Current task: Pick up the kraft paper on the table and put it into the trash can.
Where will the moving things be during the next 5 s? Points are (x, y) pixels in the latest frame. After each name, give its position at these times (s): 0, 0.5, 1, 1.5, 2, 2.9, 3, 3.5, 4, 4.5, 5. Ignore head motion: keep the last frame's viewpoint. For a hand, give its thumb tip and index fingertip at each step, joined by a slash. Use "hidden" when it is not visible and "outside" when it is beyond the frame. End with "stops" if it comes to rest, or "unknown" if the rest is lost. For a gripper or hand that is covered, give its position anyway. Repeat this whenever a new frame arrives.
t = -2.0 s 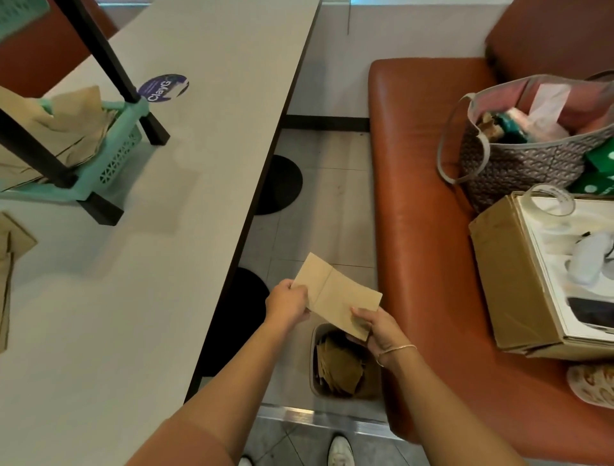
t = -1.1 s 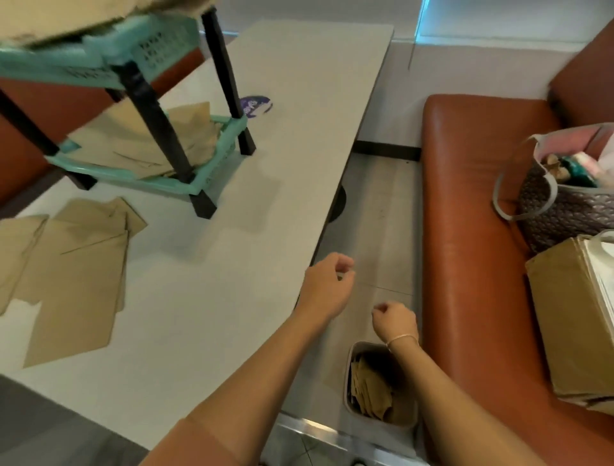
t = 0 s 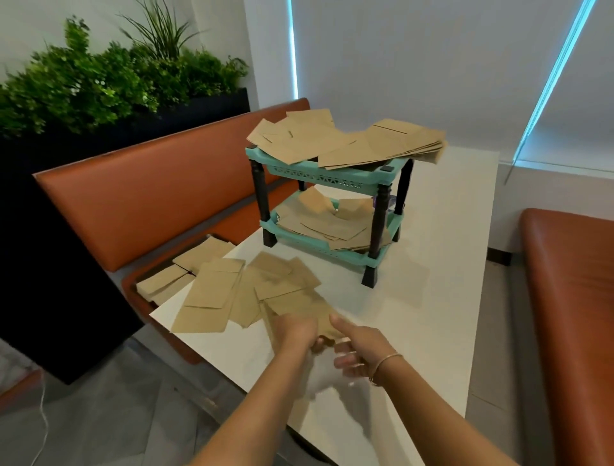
kraft paper bag: (304, 311) (383, 320) (423, 336) (552, 338) outside hidden hidden hidden hidden hidden hidden
kraft paper bag: (272, 312) (294, 315) (305, 325) (524, 356) (568, 454) (550, 458) (553, 457) outside hidden hidden hidden
left hand: (310, 330)/(312, 329) (328, 342)/(312, 325) (335, 337)/(334, 336) (535, 337)/(556, 339) (554, 408)/(570, 417) (528, 419)/(524, 430) (537, 429)/(536, 436) (523, 420)/(492, 410) (546, 396)/(530, 393) (377, 305)/(372, 294) (236, 292)/(221, 288)
right hand: (327, 321)/(334, 339) (416, 322)/(415, 319) (472, 337)/(469, 339) outside/(599, 358) outside outside/(522, 435) outside/(534, 457) outside (551, 445)/(535, 435) (460, 327)/(444, 319) (365, 309)/(354, 308)

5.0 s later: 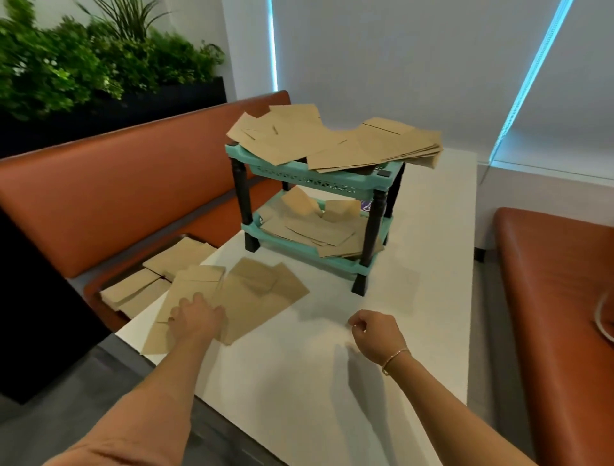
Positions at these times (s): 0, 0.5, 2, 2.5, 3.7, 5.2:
small kraft paper bag: (197, 287) (196, 289) (313, 292) (420, 312) outside hidden
kraft paper bag: (162, 333) (209, 329) (206, 274) (370, 334) outside hidden
left hand: (218, 306)/(200, 301) (192, 313)/(193, 315) (223, 310)/(195, 303) (381, 339)/(383, 339) (509, 454)/(520, 459) (513, 360)/(500, 351)
right hand: (359, 321)/(346, 320) (325, 326)/(315, 324) (337, 310)/(326, 311) (459, 346)/(446, 348) outside (520, 389)/(503, 374)

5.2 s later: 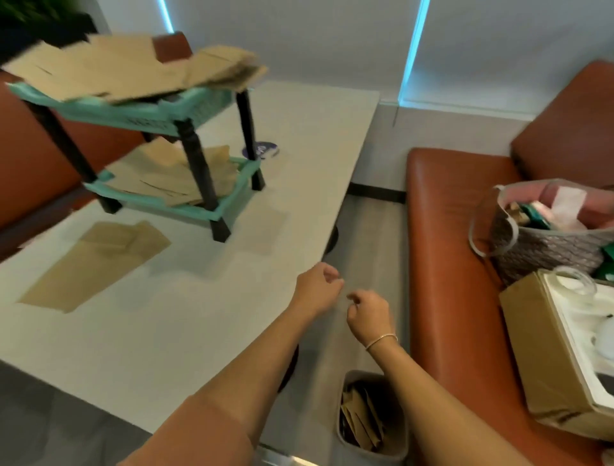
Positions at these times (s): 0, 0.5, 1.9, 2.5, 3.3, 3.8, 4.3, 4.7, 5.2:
kraft paper bag: (79, 266) (65, 266) (98, 265) (245, 270) (433, 385) (399, 396) (399, 396) (399, 396) hidden
kraft paper bag: (142, 245) (142, 245) (175, 260) (181, 269) (382, 345) (375, 346) (387, 374) (393, 404) (383, 393)
left hand: (339, 279)/(335, 273) (125, 262)/(108, 255) (104, 279)/(118, 285) (177, 310)/(163, 303) (357, 319)/(361, 313) (351, 338)/(360, 335) (370, 354)/(373, 345) (362, 348)/(349, 330) (368, 326)/(357, 313)
right hand: (355, 304)/(347, 294) (227, 267)/(221, 262) (166, 284)/(167, 278) (311, 268)/(299, 261) (432, 386)/(417, 375) (393, 377)/(395, 362) (391, 363)/(381, 361) (395, 399)/(395, 396) (402, 366)/(391, 364)

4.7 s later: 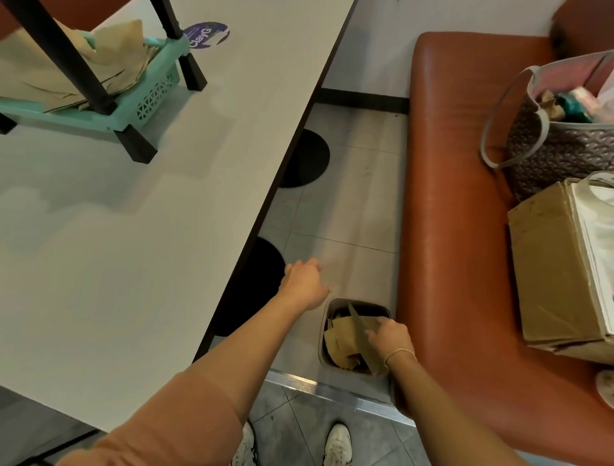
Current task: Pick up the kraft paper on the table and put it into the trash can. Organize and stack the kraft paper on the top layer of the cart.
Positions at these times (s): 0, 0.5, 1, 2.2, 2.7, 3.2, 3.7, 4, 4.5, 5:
kraft paper bag: (365, 340) (346, 335) (346, 335) hidden hidden hidden hidden hidden hidden hidden
left hand: (331, 281)/(318, 261) (334, 257)/(323, 242) (231, 144)/(231, 136) outside outside outside outside outside outside outside
right hand: (372, 330)/(373, 326) (379, 298)/(367, 295) (269, 159)/(257, 162) outside outside outside outside outside outside outside

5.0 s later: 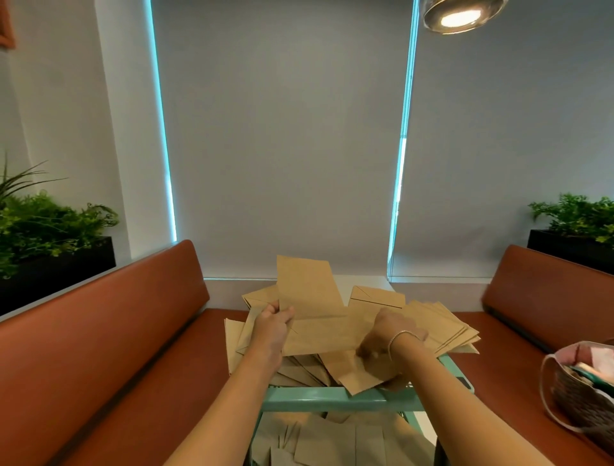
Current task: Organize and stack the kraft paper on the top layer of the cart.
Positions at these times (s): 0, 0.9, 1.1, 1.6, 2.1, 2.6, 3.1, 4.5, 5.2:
kraft paper bag: (313, 306) (277, 290) (284, 286) (269, 286) (267, 281) (266, 276) (282, 277) hidden hidden
kraft paper bag: (357, 365) (316, 291) (316, 297) (305, 298) (304, 298) (303, 295) (299, 297) hidden hidden
kraft paper bag: hidden (383, 351) (383, 351) (383, 351) (359, 341) (370, 342) (349, 270) (351, 313) (347, 317)
kraft paper bag: hidden hidden hidden hidden hidden hidden (388, 353) (388, 353) (407, 327)
left hand: (292, 308)/(294, 298) (283, 297)/(287, 290) (286, 290)/(296, 289) (280, 298)/(286, 292) (282, 299)/(289, 292) (279, 295)/(286, 288) (289, 295)/(297, 287) (326, 311)/(309, 302) (325, 310)/(309, 302)
right hand: (354, 349)/(375, 331) (340, 278)/(334, 290) (338, 288)/(339, 293) (337, 349)/(360, 309) (339, 371)/(362, 305) (368, 304)/(371, 307) (374, 241)/(370, 259) (398, 343)/(426, 319) (412, 304)/(412, 308)

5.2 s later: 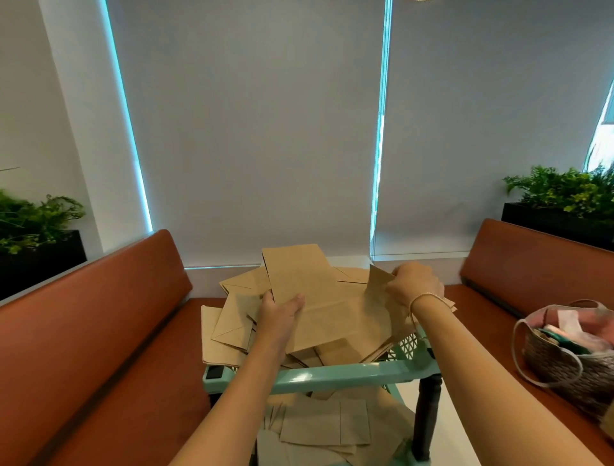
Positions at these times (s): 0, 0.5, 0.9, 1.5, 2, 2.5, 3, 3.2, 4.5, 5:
kraft paper bag: (382, 303) (313, 263) (298, 291) (292, 268) (302, 277) (308, 267) (312, 283) (312, 283) (274, 269) hidden
kraft paper bag: hidden (364, 337) (364, 337) (364, 337) (364, 337) (364, 337) (364, 337) (376, 322) (312, 260) (301, 275)
left hand: (303, 291)/(288, 285) (288, 286)/(266, 279) (296, 286)/(281, 276) (288, 271)/(285, 272) (259, 222)/(252, 213) (301, 264)/(292, 257) (305, 292)/(288, 284) (304, 292)/(292, 283) (290, 287)/(283, 275) (303, 287)/(281, 276)
right hand: (390, 280)/(391, 284) (339, 258)/(331, 252) (332, 331)/(315, 324) (324, 281)/(326, 270) (328, 290)/(328, 281) (328, 276)/(331, 265) (371, 300)/(395, 280) (379, 322)/(408, 291) (338, 291)/(322, 287) (327, 324)/(316, 317)

